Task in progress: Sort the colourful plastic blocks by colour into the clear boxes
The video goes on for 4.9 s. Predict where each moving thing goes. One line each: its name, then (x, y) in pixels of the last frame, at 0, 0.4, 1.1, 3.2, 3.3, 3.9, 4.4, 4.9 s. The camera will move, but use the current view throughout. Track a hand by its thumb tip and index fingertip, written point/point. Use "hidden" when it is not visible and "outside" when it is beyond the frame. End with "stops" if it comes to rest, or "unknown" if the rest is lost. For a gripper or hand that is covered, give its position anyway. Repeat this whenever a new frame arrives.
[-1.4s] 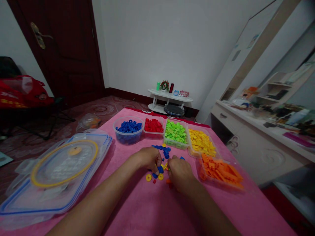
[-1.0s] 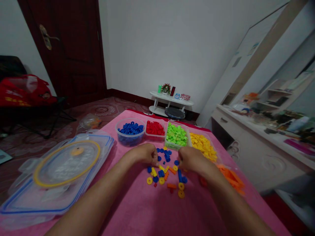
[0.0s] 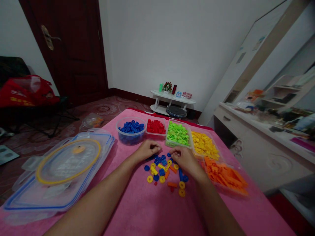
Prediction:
left hand: (161, 150)/(162, 151) (149, 177)/(155, 172) (154, 171)/(159, 164) (158, 147)/(157, 149) (158, 147)/(157, 149) (158, 148)/(158, 150) (158, 148)/(157, 149) (158, 145)/(158, 146)
right hand: (175, 155)/(170, 154) (181, 170)/(175, 166) (173, 162)/(167, 161) (203, 126)/(203, 130) (201, 129)/(202, 131) (195, 142)/(198, 136) (184, 145)/(181, 140) (171, 175)/(165, 166)

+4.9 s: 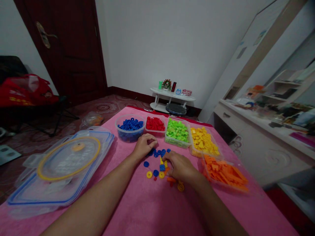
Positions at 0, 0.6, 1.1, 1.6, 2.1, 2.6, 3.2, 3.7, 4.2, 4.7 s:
orange stick block: (167, 170) (164, 161) (165, 162) (162, 161) (164, 152) hidden hidden hidden hidden hidden
yellow stick block: (161, 161) hidden hidden (159, 151) (166, 136) (172, 153) (216, 153) (218, 162) (220, 170) (220, 170)
left hand: (157, 142)/(157, 143) (157, 162)/(164, 163) (158, 160)/(162, 161) (158, 152)/(157, 152) (165, 137)/(164, 137) (173, 146)/(173, 147) (164, 143)/(164, 146) (169, 163)/(170, 162) (170, 181)/(173, 180) (177, 182)/(175, 179)
right hand: (170, 171)/(164, 162) (169, 161)/(165, 156) (172, 162)/(169, 158) (165, 164)/(163, 161) (164, 156)/(165, 153) (176, 144)/(170, 145) (206, 139)/(206, 147) (193, 169)/(189, 166) unknown

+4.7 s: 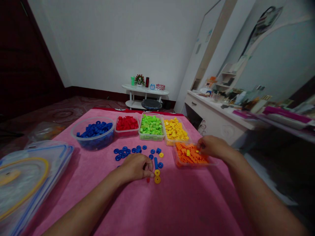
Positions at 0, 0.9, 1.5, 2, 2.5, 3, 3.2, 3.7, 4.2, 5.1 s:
yellow ring: (137, 174) (137, 174) (137, 174) (137, 174) (137, 174) (137, 174) (137, 174) (137, 174) (144, 162) hidden
pair of yellow rings: (157, 176) (157, 176) (157, 176) (157, 176) (157, 176) (157, 178) (156, 179) (157, 173) (158, 167) hidden
yellow stick block: (188, 153) (189, 153) (189, 153) (179, 133) hidden hidden hidden hidden hidden hidden
left hand: (153, 176)/(151, 173) (152, 176)/(150, 173) (152, 176)/(151, 173) (152, 176)/(150, 173) (151, 174)/(150, 172) (148, 164)/(148, 166) (140, 150)/(140, 151) (133, 155)/(135, 154) (142, 164)/(144, 165) (131, 144)/(132, 146)
right hand: (203, 150)/(200, 149) (192, 155)/(187, 153) (191, 154)/(191, 155) (175, 135)/(173, 132) (161, 155)/(159, 156) (162, 177)/(158, 179) (158, 180)/(155, 183) (159, 173)/(153, 172) (154, 168)/(153, 171) unknown

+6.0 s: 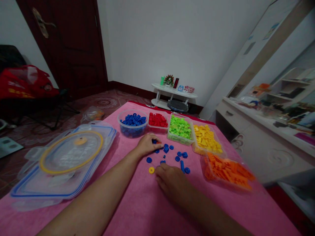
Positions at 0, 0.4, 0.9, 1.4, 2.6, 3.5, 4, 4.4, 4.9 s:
left hand: (162, 145)/(161, 144) (161, 146)/(161, 143) (159, 138)/(159, 142) (160, 138)/(161, 142) (169, 148)/(171, 148) (163, 141)/(163, 142) (167, 155)/(170, 151) (168, 150)/(169, 147) (168, 133)/(174, 141)
right hand: (160, 178)/(156, 179) (166, 135)/(166, 137) (169, 138)/(167, 141) (168, 144)/(166, 145) (215, 150)/(213, 147) (205, 136)/(205, 127) (189, 156)/(182, 153) (181, 154)/(177, 150) (173, 143)/(171, 134)

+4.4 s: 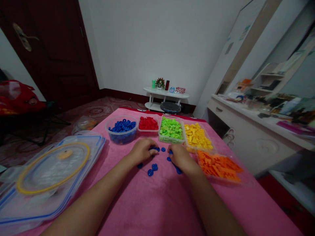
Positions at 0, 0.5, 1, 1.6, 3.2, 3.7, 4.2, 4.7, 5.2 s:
handful of blue blocks: hidden (159, 145) (152, 135) (144, 124) (144, 124) (144, 124) (144, 124) (144, 124) hidden
left hand: (159, 152)/(159, 149) (156, 136)/(163, 143) unknown
right hand: (173, 155)/(168, 152) (160, 145)/(159, 136) (173, 135)/(171, 132) (165, 150)/(162, 145) (172, 134)/(168, 134) (172, 133)/(168, 134) (171, 134)/(166, 135) (169, 135)/(165, 136) (168, 136)/(163, 137)

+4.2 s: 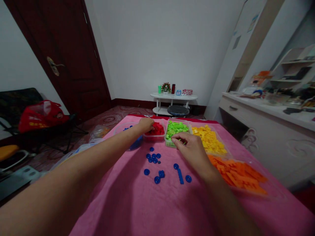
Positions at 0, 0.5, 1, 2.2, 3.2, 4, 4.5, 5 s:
left hand: (155, 129)/(152, 127) (135, 127)/(132, 128) (151, 129)/(148, 128) (148, 124)/(150, 124) (146, 130)/(149, 130) (146, 131)/(149, 130) (138, 124)/(140, 120) (127, 131)/(126, 128)
right hand: (174, 139)/(170, 140) (172, 140)/(168, 141) (172, 141)/(167, 142) (169, 144)/(165, 145) (168, 145)/(164, 147) (167, 147)/(162, 149) (167, 148)/(162, 150) (166, 149)/(162, 152)

